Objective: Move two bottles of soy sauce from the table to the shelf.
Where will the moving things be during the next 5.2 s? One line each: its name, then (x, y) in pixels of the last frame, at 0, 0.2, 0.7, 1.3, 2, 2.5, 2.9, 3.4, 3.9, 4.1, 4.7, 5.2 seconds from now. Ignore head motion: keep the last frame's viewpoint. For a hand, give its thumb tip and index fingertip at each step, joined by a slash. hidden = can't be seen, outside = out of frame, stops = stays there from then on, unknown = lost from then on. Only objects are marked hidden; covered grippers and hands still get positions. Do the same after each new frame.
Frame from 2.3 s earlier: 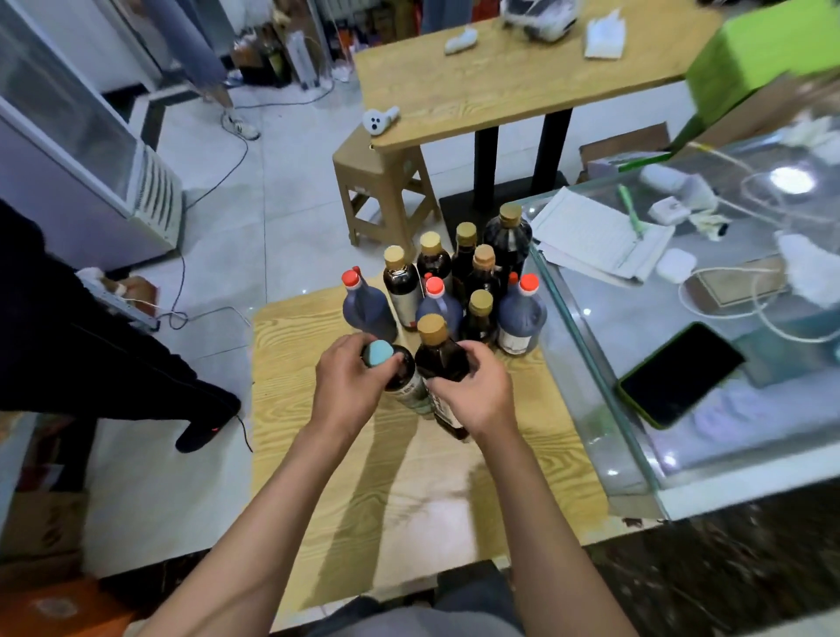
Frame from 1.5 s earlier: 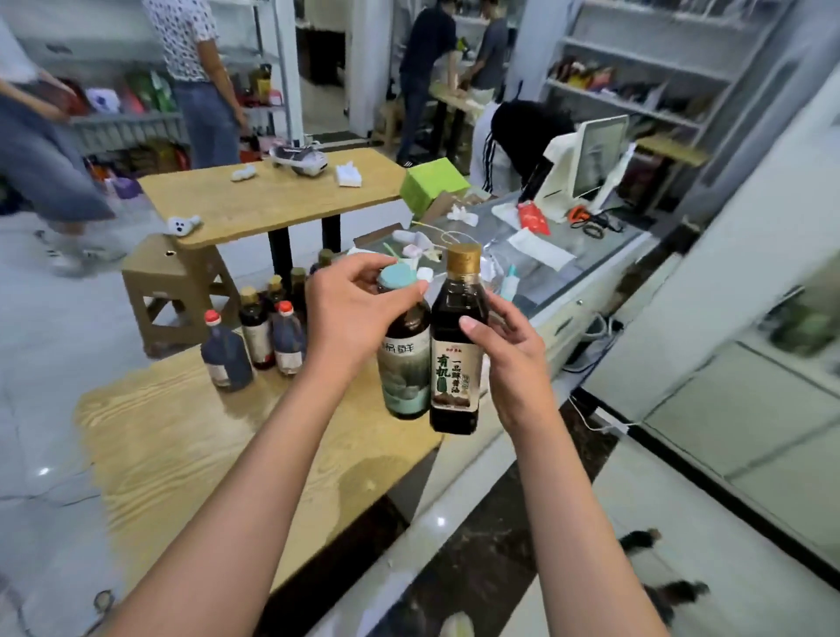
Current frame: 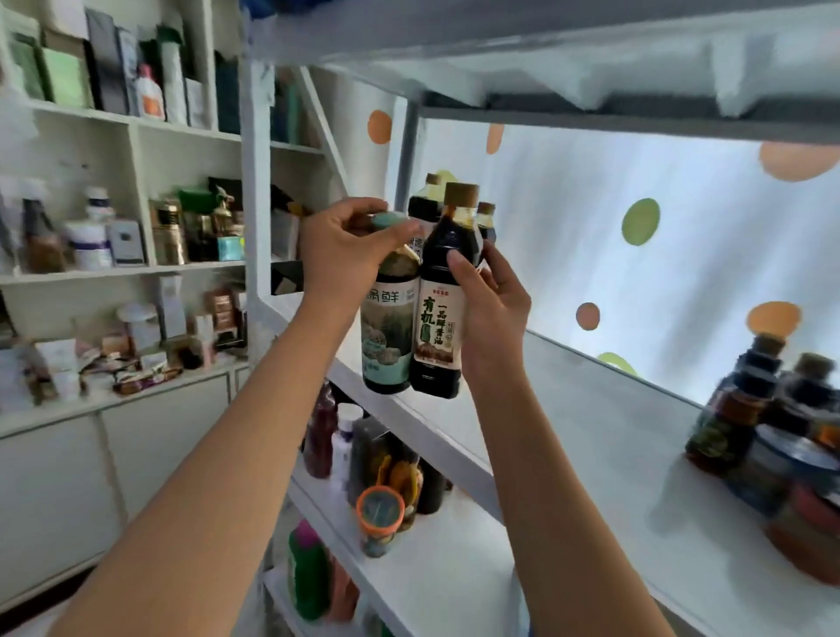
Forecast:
teal-capped soy sauce bottle: (390, 309) (387, 290) (383, 282) (385, 274) (389, 247) (393, 247) (391, 247) (391, 247) (390, 247) (390, 251) (390, 251) hidden
gold-capped soy sauce bottle with cream label: (444, 294) (436, 288) (431, 290) (426, 286) (418, 257) (423, 255) (421, 254) (417, 252) (416, 250) (416, 253) (416, 253) hidden
left hand: (419, 226)/(390, 209) (418, 226)/(399, 211) (409, 238)/(397, 209) (398, 321)/(375, 297) (395, 282)/(382, 272) (392, 285)/(382, 271) (391, 285)/(381, 271) (391, 287)/(381, 274) (381, 287)/(371, 285) (373, 303)/(367, 299) (306, 469)/(300, 419) outside
right hand: (449, 262)/(460, 243) (440, 253)/(450, 247) (438, 268)/(450, 259) (414, 326)/(429, 311) (409, 291)/(419, 289) (411, 298)/(427, 293) (410, 291)/(426, 293) (412, 298)/(422, 298) (413, 304)/(413, 303) (411, 311)/(410, 313) (361, 412)/(366, 382) outside

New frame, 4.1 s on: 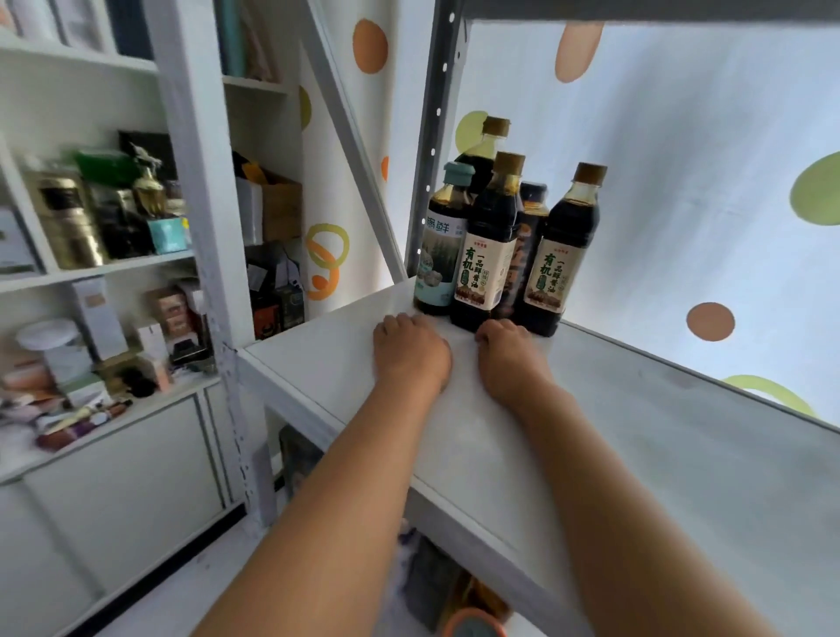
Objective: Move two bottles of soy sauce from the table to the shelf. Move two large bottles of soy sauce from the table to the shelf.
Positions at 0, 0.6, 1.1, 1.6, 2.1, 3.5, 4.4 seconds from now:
left hand: (426, 330)/(410, 319) outside unknown
right hand: (485, 338)/(477, 337) outside/(510, 554) unknown

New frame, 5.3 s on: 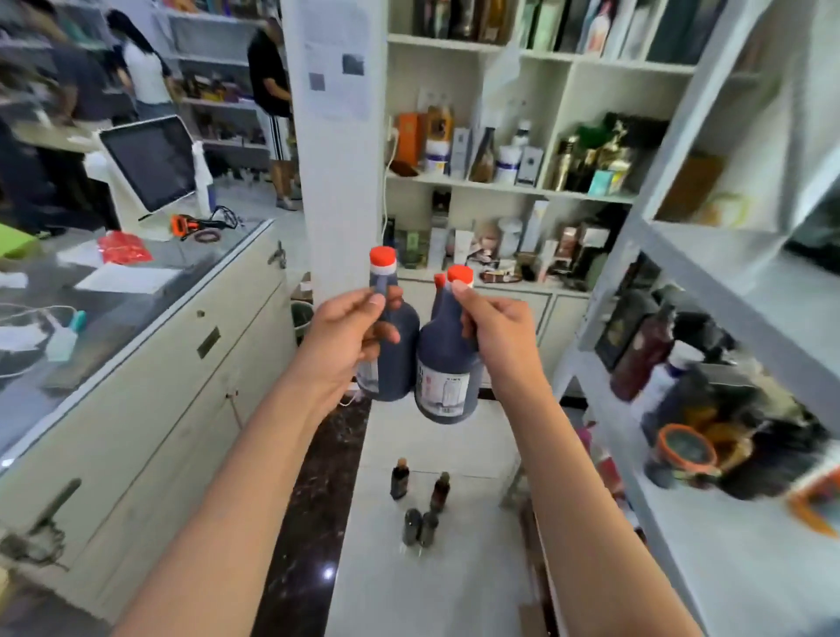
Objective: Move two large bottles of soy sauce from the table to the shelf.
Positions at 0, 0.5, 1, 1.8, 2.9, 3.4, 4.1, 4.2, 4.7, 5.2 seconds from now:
large dark jug with red cap: (387, 328) (629, 208) (751, 151) (771, 196) (797, 186) (804, 186) (805, 184) (805, 183) (796, 193) (796, 193)
large dark jug with red cap: (449, 348) (692, 242) (815, 187) outside outside outside stops
left hand: (381, 298)/(400, 292) (649, 158)/(676, 158) (788, 113)/(814, 109) (769, 205)/(762, 178) (814, 229)/(762, 200) (812, 234)/(768, 200) (800, 238)/(769, 207) (798, 240)/(766, 208) (762, 267)/(741, 250) (676, 327)/(677, 302)
right hand: (454, 281)/(471, 329) (748, 150)/(740, 195) outside (797, 260)/outside outside outside outside outside (818, 294)/outside (731, 328)/(757, 313)

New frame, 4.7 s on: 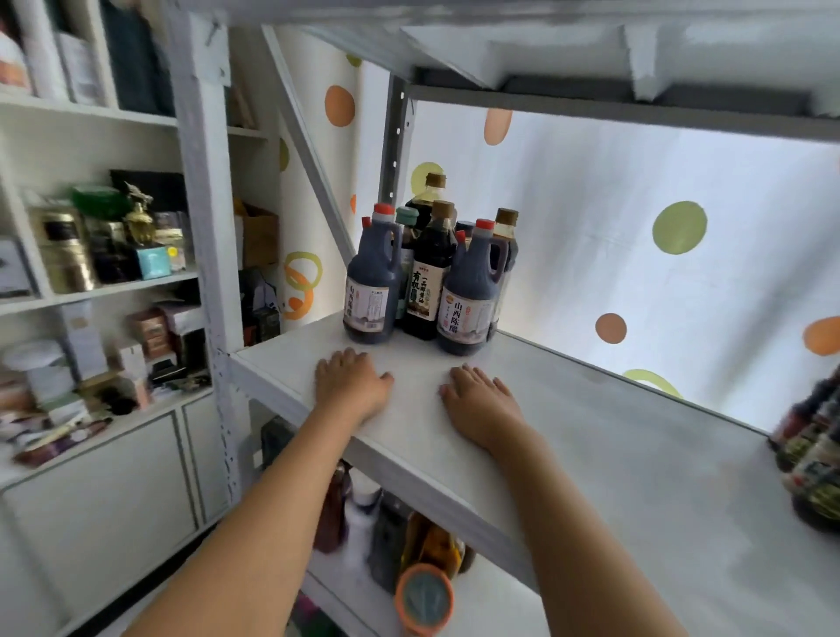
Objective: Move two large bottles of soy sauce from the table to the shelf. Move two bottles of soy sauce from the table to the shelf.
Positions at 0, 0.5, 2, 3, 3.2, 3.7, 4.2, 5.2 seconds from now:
left hand: (388, 368)/(360, 347) (383, 605)/(356, 536) unknown
right hand: (443, 384)/(452, 371) (440, 559)/(440, 491) unknown

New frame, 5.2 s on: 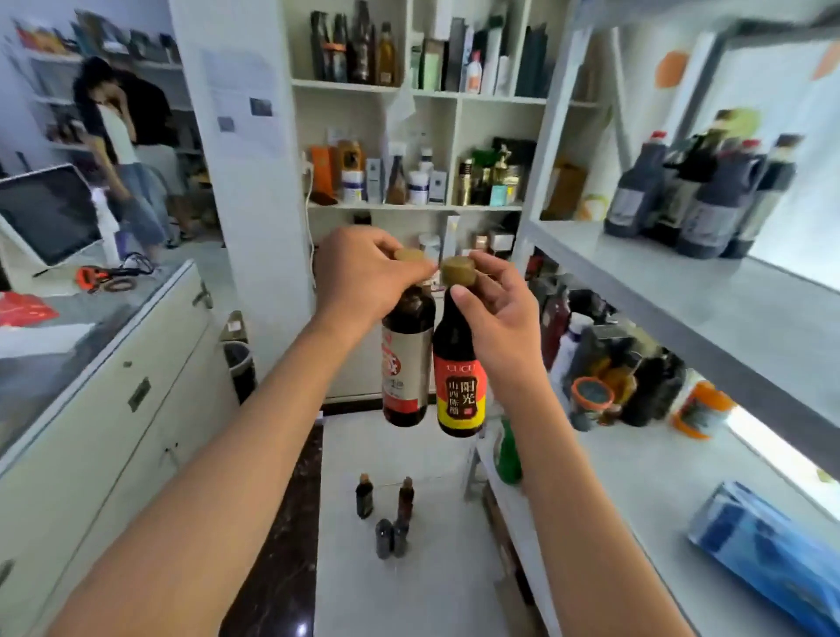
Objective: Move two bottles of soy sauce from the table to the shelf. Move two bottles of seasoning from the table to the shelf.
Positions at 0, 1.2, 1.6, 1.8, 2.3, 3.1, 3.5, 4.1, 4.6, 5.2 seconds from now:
gold-capped bottle with white and red label: (408, 344) (627, 181) (636, 183) (639, 190) (646, 181) (650, 176) (651, 179) (650, 184) (650, 184) hidden
dark bottle with red and yellow label: (459, 352) (663, 201) (669, 201) (673, 205) (676, 199) (676, 192) (674, 190) (675, 192) (675, 192) hidden
left hand: (443, 258)/(412, 269) (686, 118)/(671, 124) (655, 207)/(648, 172) (632, 250)/(628, 222) (648, 232)/(635, 213) (645, 231)/(634, 216) (643, 228)/(631, 218) (622, 249)/(616, 248) (544, 300)/(545, 269) (175, 417)/(159, 377)
right hand: (457, 292)/(468, 260) (696, 158)/(718, 137) (687, 189)/(691, 181) (652, 249)/(669, 233) (655, 240)/(671, 232) (661, 236)/(679, 230) (661, 240)/(676, 237) (636, 257)/(641, 261) (575, 286)/(580, 269) (211, 396)/(217, 361)

